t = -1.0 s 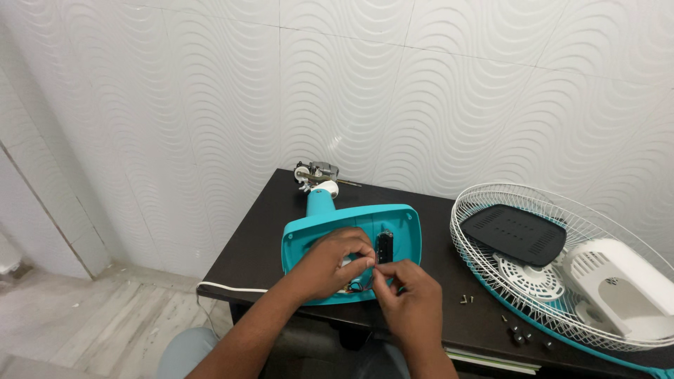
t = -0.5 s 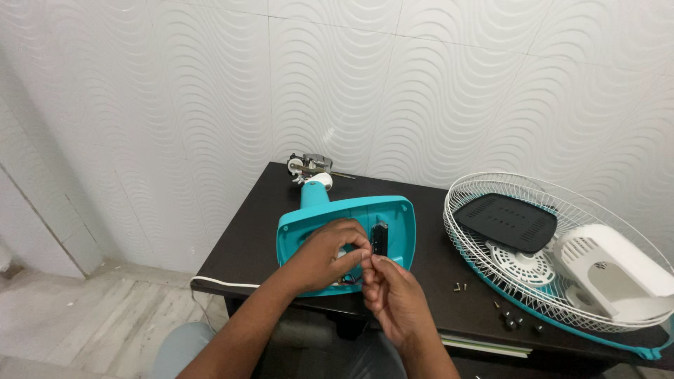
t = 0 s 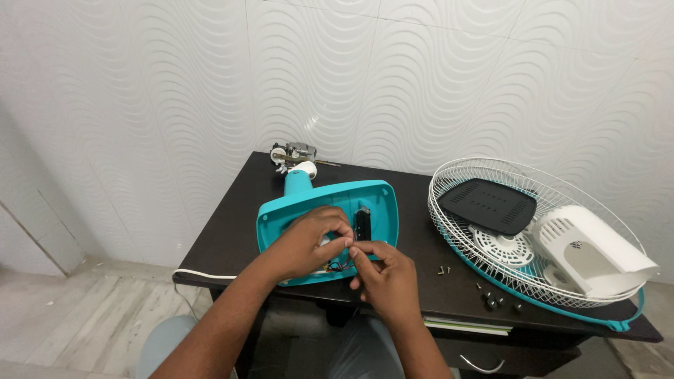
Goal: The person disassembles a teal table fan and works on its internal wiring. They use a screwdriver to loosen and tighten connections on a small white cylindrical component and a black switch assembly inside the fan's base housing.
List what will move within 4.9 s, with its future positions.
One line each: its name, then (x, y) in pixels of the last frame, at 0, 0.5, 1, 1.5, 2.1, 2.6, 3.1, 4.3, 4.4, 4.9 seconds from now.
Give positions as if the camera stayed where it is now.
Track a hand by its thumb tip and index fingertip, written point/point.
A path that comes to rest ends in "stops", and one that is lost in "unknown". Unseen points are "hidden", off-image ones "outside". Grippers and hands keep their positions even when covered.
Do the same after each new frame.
left hand: (350, 245)/(345, 243) (352, 252)/(348, 249) (355, 249)/(350, 248) (352, 240)/(349, 240) (330, 216)/(347, 194) (338, 220)/(349, 200) (343, 223)/(350, 200) (345, 224)/(351, 210) stops
right hand: (352, 254)/(350, 252) (355, 259)/(358, 259) (355, 254)/(352, 255) (367, 249)/(357, 254) (359, 233)/(362, 233) (359, 232)/(362, 234) (359, 227)/(362, 231) (357, 226)/(360, 231) (358, 226)/(361, 231) (354, 232)/(358, 228)

